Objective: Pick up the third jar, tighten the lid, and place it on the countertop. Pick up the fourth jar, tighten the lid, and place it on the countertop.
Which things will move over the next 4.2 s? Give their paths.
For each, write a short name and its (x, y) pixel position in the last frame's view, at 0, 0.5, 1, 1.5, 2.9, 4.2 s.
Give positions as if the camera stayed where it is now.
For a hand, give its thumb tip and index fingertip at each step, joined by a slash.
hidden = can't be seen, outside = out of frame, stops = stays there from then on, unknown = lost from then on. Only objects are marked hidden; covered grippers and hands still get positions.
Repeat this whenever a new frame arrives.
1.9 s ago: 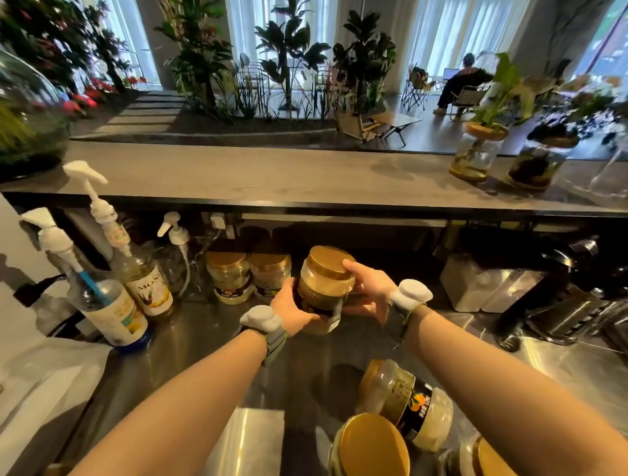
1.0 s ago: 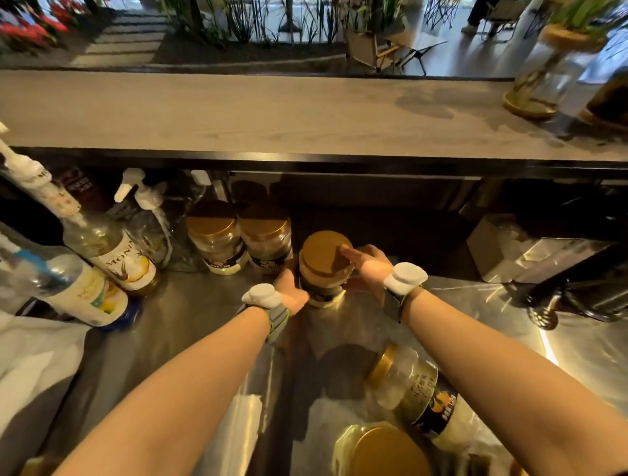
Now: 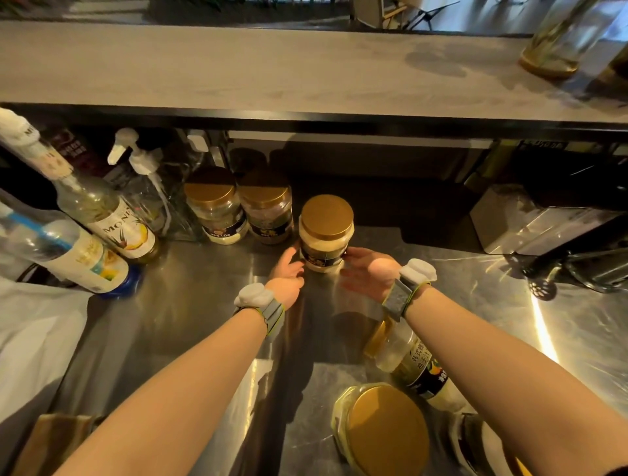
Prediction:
gold-lidded jar of cream powder: (325, 233) (321, 215) (318, 208) (318, 205) (319, 213) (319, 213)
gold-lidded jar of green powder: (381, 431) (381, 431) (381, 431) (381, 431) (373, 431) (401, 359)
left hand: (298, 284)/(293, 251) (298, 265)/(293, 231) (297, 257)/(288, 225) (299, 253)/(290, 223) (328, 396)/(349, 365) (422, 471)/(373, 347)
right hand: (350, 269)/(345, 255) (344, 238)/(337, 238) (340, 229)/(333, 227) (340, 221)/(331, 226) (348, 457)/(374, 372) (400, 361)/(424, 320)

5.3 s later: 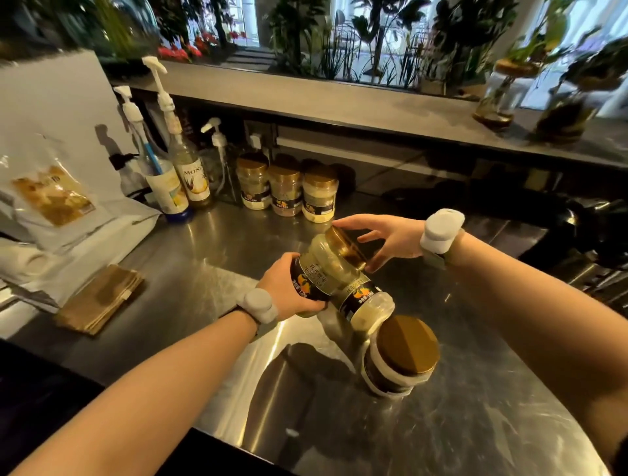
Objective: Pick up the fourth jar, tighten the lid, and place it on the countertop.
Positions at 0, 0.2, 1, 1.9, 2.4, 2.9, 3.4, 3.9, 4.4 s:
gold-lidded jar of green powder: (325, 267) (324, 267) (328, 268) (329, 265) (329, 265) (331, 264) (333, 263) (338, 253) (345, 232)
left hand: (328, 304)/(307, 257) (327, 304)/(306, 257) (331, 303)/(312, 255) (330, 301)/(313, 251) (331, 300)/(315, 250) (333, 300)/(317, 250) (334, 300)/(319, 250) (342, 289)/(318, 246) (357, 261)/(323, 229)
right hand: (364, 271)/(332, 225) (360, 272)/(330, 226) (357, 267)/(336, 224) (358, 271)/(338, 221) (360, 271)/(338, 222) (360, 264)/(346, 223) (358, 262)/(345, 220) (347, 229)/(347, 210) (368, 183)/(371, 193)

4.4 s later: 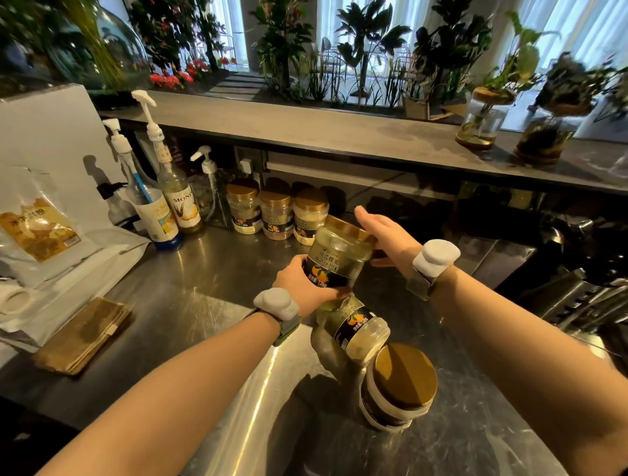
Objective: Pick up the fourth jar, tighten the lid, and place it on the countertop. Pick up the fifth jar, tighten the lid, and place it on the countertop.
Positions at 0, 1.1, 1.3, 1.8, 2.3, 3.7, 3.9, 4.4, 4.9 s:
gold-lidded jar of green powder: (336, 259) (353, 222) (351, 225) (350, 232) (347, 227) (344, 219) stops
left hand: (348, 289)/(313, 256) (329, 224)/(329, 234) (333, 224)/(332, 228) (330, 238)/(326, 236) (332, 240)/(326, 232) (329, 238)/(324, 234) (330, 253)/(322, 249) (319, 305)/(300, 303) (339, 343)/(336, 347)
right hand: (356, 212)/(360, 219) (373, 202)/(367, 220) (368, 213)/(363, 224) (364, 225)/(364, 236) (358, 211)/(366, 229) (353, 232)/(357, 237) (353, 251)/(361, 257) (366, 302)/(368, 309) (366, 309)/(366, 320)

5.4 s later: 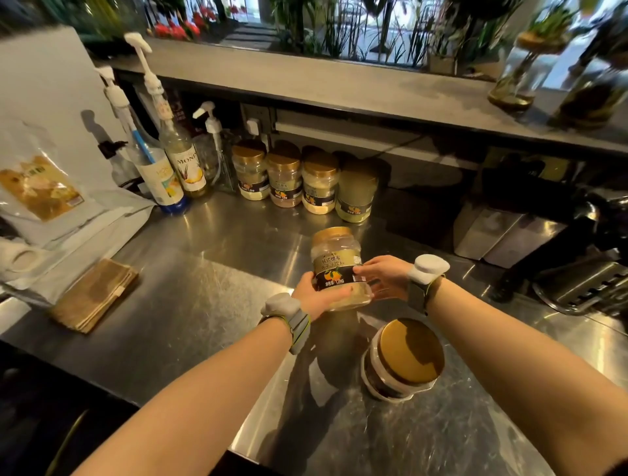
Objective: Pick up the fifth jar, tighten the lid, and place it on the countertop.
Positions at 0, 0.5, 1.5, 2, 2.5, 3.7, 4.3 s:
gold-lidded clear jar of pale powder: (339, 268) (319, 240) (326, 259) (324, 259) (326, 260) (334, 252) (349, 231)
left hand: (356, 289)/(326, 278) (340, 276)/(298, 243) (315, 301)/(315, 237) (312, 298)/(305, 246) (311, 299)/(306, 247) (323, 293)/(315, 245) (353, 274)/(325, 236)
right hand: (352, 271)/(355, 276) (323, 252)/(328, 256) (366, 266)/(337, 215) (356, 263)/(353, 225) (358, 258)/(349, 225) (355, 236)/(351, 215) (378, 193)/(373, 197)

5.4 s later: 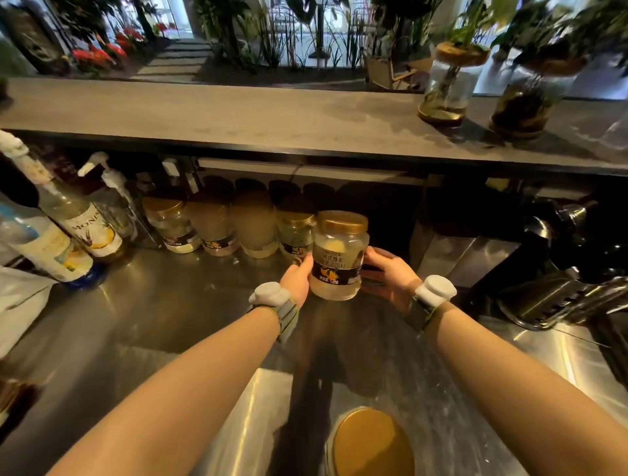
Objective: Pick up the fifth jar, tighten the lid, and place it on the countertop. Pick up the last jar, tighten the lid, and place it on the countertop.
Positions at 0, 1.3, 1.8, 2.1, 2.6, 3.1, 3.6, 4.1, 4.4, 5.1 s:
gold-lidded clear jar of pale powder: (338, 255) (351, 258) (348, 241) (344, 234) stops
gold-lidded frosted white jar: (369, 447) (369, 447) (369, 447) (369, 447) (369, 447) (369, 447) (369, 447) (368, 438) (369, 438) (310, 382)
left hand: (312, 247)/(309, 262) (325, 275)/(318, 275) (332, 263)/(328, 253) (328, 259)/(327, 249) (325, 256)/(322, 247) (333, 276)/(334, 270) (318, 376)/(330, 363) outside/(331, 428) outside/(333, 429) (312, 475)/(280, 366)
right hand: (364, 249)/(358, 249) (379, 256)/(371, 268) (369, 240)/(364, 252) (364, 234)/(364, 244) (363, 235)/(359, 242) (371, 262)/(356, 278) (408, 370)/(389, 362) outside/(389, 453) outside/(389, 443) (332, 456)/(328, 412)

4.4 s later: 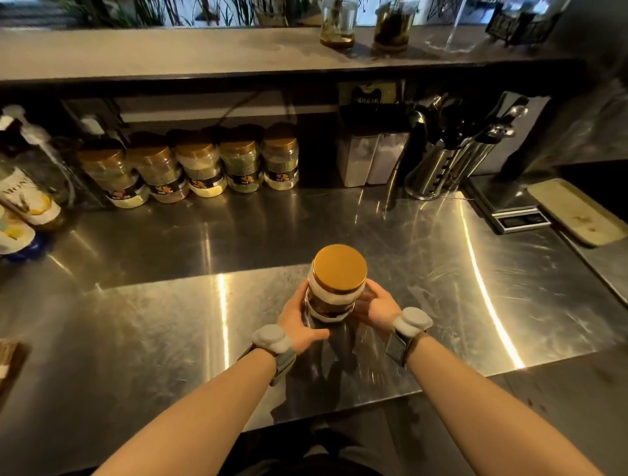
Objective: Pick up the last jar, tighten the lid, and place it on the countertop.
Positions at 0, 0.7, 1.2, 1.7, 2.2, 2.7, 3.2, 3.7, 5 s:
gold-lidded frosted white jar: (336, 283) (286, 243) (275, 247) (278, 247) (282, 245) (282, 246) (285, 247) (287, 250) (295, 224)
left hand: (332, 330)/(310, 279) (303, 287)/(260, 239) (273, 289)/(247, 233) (276, 285)/(255, 230) (281, 282)/(259, 228) (279, 282)/(257, 229) (280, 284)/(260, 230) (285, 286)/(267, 232) (304, 263)/(271, 217)
right hand: (348, 307)/(350, 284) (313, 287)/(304, 265) (313, 255)/(288, 200) (306, 242)/(297, 209) (314, 250)/(287, 202) (318, 253)/(289, 205) (324, 257)/(291, 204) (319, 248)/(304, 199) (313, 185)/(313, 183)

